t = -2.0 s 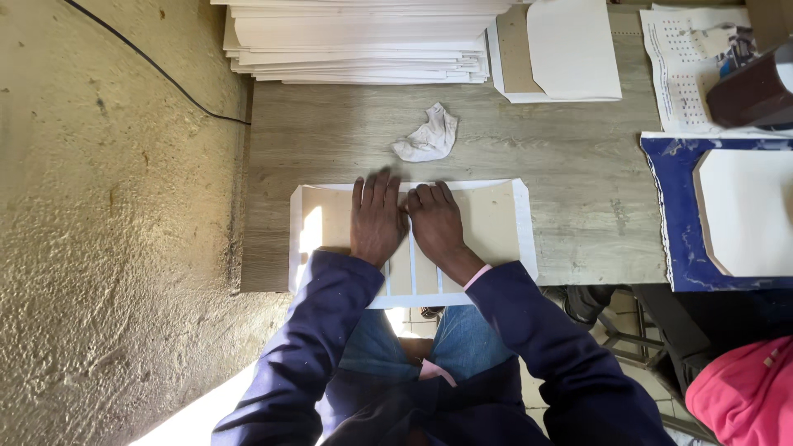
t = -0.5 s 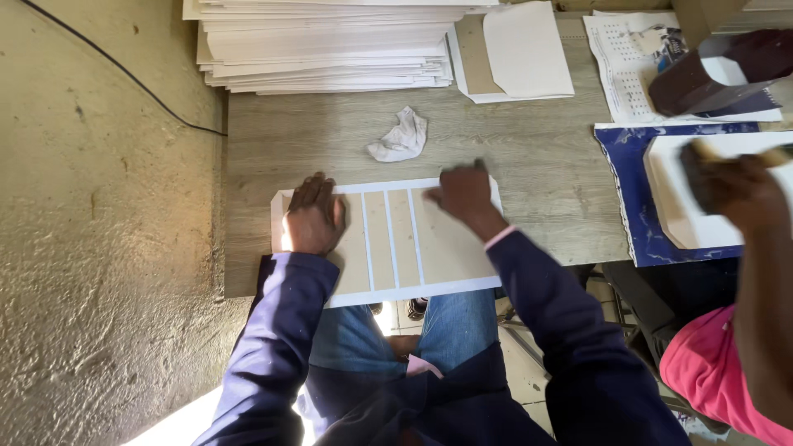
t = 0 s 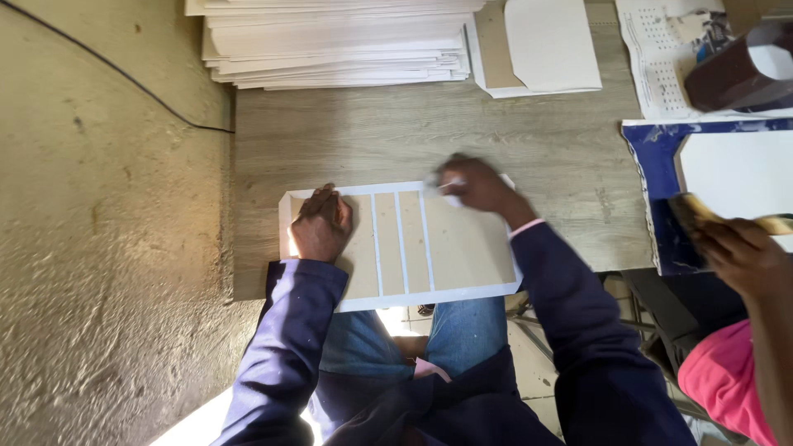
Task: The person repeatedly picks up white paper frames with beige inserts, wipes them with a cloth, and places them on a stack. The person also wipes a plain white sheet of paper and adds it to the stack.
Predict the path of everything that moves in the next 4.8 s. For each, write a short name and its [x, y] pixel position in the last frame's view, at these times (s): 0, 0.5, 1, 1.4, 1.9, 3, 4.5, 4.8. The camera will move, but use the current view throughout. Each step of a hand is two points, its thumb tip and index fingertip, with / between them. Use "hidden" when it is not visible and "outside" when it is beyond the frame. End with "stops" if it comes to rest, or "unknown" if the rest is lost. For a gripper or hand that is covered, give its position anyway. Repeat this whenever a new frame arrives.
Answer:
white paper cover with beige cardboard inserts: [400, 243] [396, 239] [400, 238] [401, 248] [425, 299] [405, 225] stops
crumpled white cloth: [451, 186] [372, 174] [288, 189] [378, 105] stops
left hand: [337, 199]/[336, 194] [332, 203]/[325, 188] [356, 226]/[348, 225] [363, 323]/[363, 320] [356, 273]/[337, 257] [339, 180]/[339, 171] [382, 206]/[377, 189] [353, 206]/[351, 181]
right hand: [437, 192]/[444, 185] [376, 188]/[381, 181] [294, 198]/[292, 191] [411, 185]/[424, 168] [346, 249]/[304, 185] [414, 183]/[435, 151] [411, 200]/[429, 178] [417, 198]/[442, 181]

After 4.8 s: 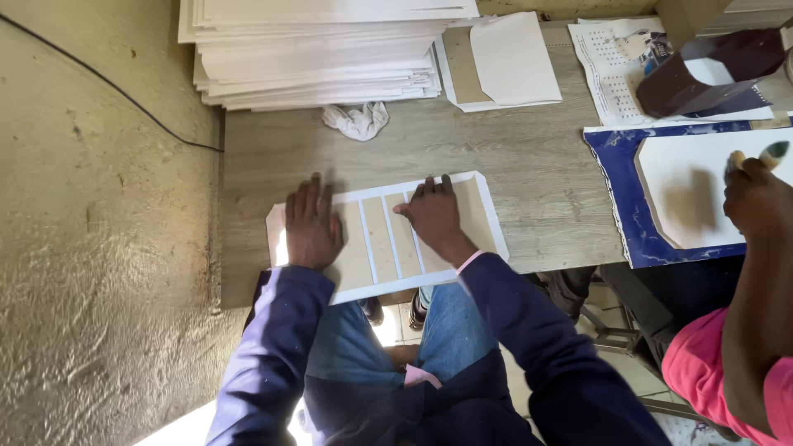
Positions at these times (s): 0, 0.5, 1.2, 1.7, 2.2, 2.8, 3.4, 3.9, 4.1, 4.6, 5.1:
white paper cover with beige cardboard inserts: [389, 237] [385, 238] [388, 243] [390, 242] [385, 245] [397, 272] [397, 261] [396, 265] [396, 263] [399, 266] [397, 271]
crumpled white cloth: [357, 120] [357, 120] [448, 167] [321, 183] [331, 139] [347, 125] stops
left hand: [335, 215]/[332, 191] [325, 215]/[324, 206] [316, 222]/[315, 203] [319, 226]/[319, 209] [342, 311]/[346, 330] [301, 207]/[307, 205] [318, 172]/[317, 165] [323, 178]/[322, 171] [321, 184]/[321, 175] [326, 187]/[331, 179] [325, 186]/[329, 184]
right hand: [396, 207]/[420, 191] [405, 187]/[421, 186] [451, 191]/[448, 188] [335, 202]/[333, 202] [371, 173]/[354, 144] [417, 164]/[410, 156] [431, 145]/[432, 142] [439, 153]/[437, 166] [437, 155]/[438, 167] [443, 162]/[439, 171] [404, 175]/[405, 167]

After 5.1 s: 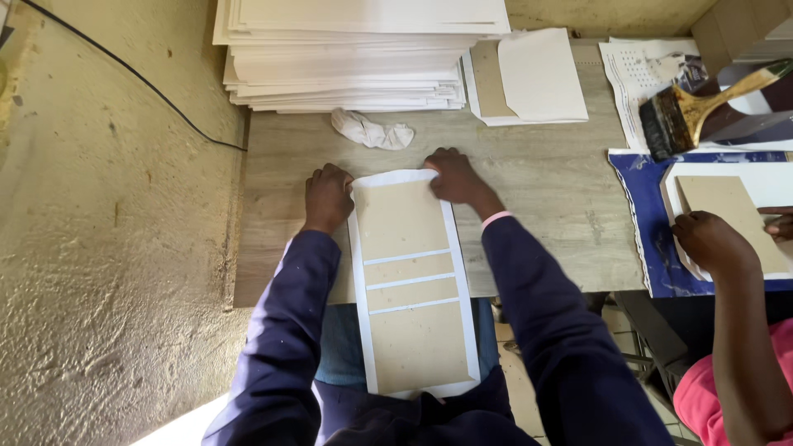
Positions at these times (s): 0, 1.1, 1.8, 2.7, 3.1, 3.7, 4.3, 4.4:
white paper cover with beige cardboard inserts: [411, 280] [411, 280] [408, 275] [407, 345] [426, 300] [419, 307] [412, 276] [410, 276]
crumpled white cloth: [372, 131] [372, 131] [434, 157] [441, 149] stops
left hand: [346, 190]/[349, 188] [374, 214]/[372, 183] [365, 214]/[372, 205] [314, 225]/[320, 216] [288, 190]/[326, 174] [322, 196]/[343, 197] [347, 184]/[348, 181] [346, 184]/[346, 180]
right hand: [425, 184]/[426, 176] [389, 199]/[413, 186] [448, 171]/[441, 167] [396, 443]/[390, 419] [457, 189]/[465, 179] [489, 169]/[488, 159] [458, 175]/[462, 168] [461, 179]/[461, 172]

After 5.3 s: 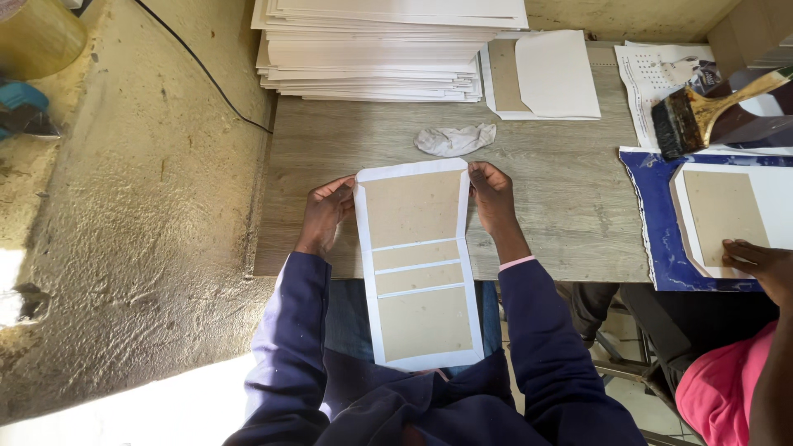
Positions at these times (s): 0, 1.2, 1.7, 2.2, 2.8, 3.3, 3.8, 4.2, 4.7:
white paper cover with beige cardboard inserts: [418, 264] [421, 271] [420, 269] [421, 270] [419, 268] [406, 202] [445, 191] [437, 187] [436, 189]
crumpled white cloth: [455, 139] [455, 139] [451, 131] [423, 160] [520, 196] [520, 207] [567, 194] [461, 210] [441, 149]
left hand: [351, 184]/[360, 175] [385, 200]/[390, 190] [388, 200]/[397, 186] [388, 202]/[395, 195] [374, 304]/[366, 300] [402, 225]/[382, 179] [398, 250]/[406, 261] [429, 200]/[394, 161] [429, 199]/[396, 168]
right hand: [471, 167]/[464, 169] [401, 199]/[428, 176] [431, 163]/[434, 156] [409, 177]/[413, 175] [509, 204]/[508, 205] [496, 215]/[499, 209] [571, 186]/[570, 175] [470, 222]/[465, 214] [447, 164]/[449, 167]

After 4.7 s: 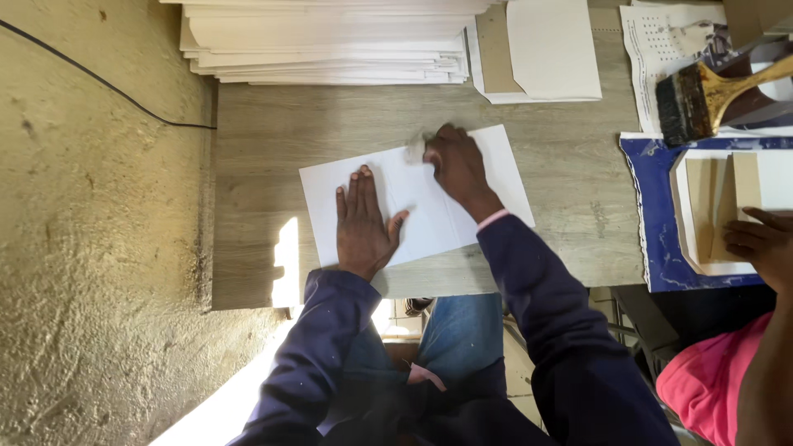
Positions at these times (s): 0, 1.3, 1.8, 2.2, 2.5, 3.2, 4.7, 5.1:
white paper cover with beige cardboard inserts: [418, 198] [458, 291] [443, 261] [419, 226] [418, 214] [418, 212] [413, 218] [414, 221]
crumpled white cloth: [421, 149] [505, 293] [541, 356] [452, 237] [402, 253] [400, 284] [463, 151] [481, 265]
left hand: [410, 211]/[370, 173] [485, 403]/[485, 335] [364, 246]/[327, 219] [313, 233]/[336, 242] [363, 183]/[364, 217] [376, 194]/[373, 220] [465, 211]/[455, 220] [439, 216]/[426, 224]
right hand: [429, 160]/[430, 162] [504, 282]/[496, 280] [543, 330]/[528, 312] [440, 230]/[446, 213] [396, 260]/[399, 249] [405, 291]/[401, 284] [456, 157]/[472, 146] [473, 259]/[486, 259]

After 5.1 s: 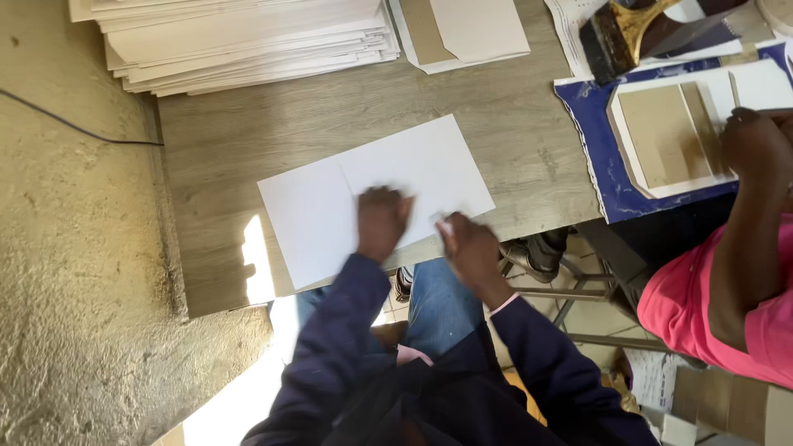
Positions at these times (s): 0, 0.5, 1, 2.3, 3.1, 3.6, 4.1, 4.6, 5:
white paper cover with beige cardboard inserts: [377, 199] [380, 199] [374, 197] [381, 194] [383, 192] [376, 191] [375, 195] [399, 205] outside
crumpled white cloth: [444, 225] [432, 163] [389, 189] [323, 161] [287, 230] [455, 110] [330, 254] [241, 247] [275, 245]
left hand: [400, 190]/[389, 200] [313, 195]/[303, 206] [311, 193]/[301, 204] [394, 223]/[386, 225] [401, 221]/[394, 224] [329, 206]/[321, 225] [320, 258]/[314, 246] [220, 246]/[217, 242] [266, 245]/[261, 242]
right hand: [439, 224]/[452, 222] [415, 166]/[427, 165] [372, 205]/[383, 205] [319, 183]/[323, 177] [284, 231]/[269, 216] [442, 110]/[452, 108] [332, 225]/[331, 244] [399, 246]/[388, 242] outside

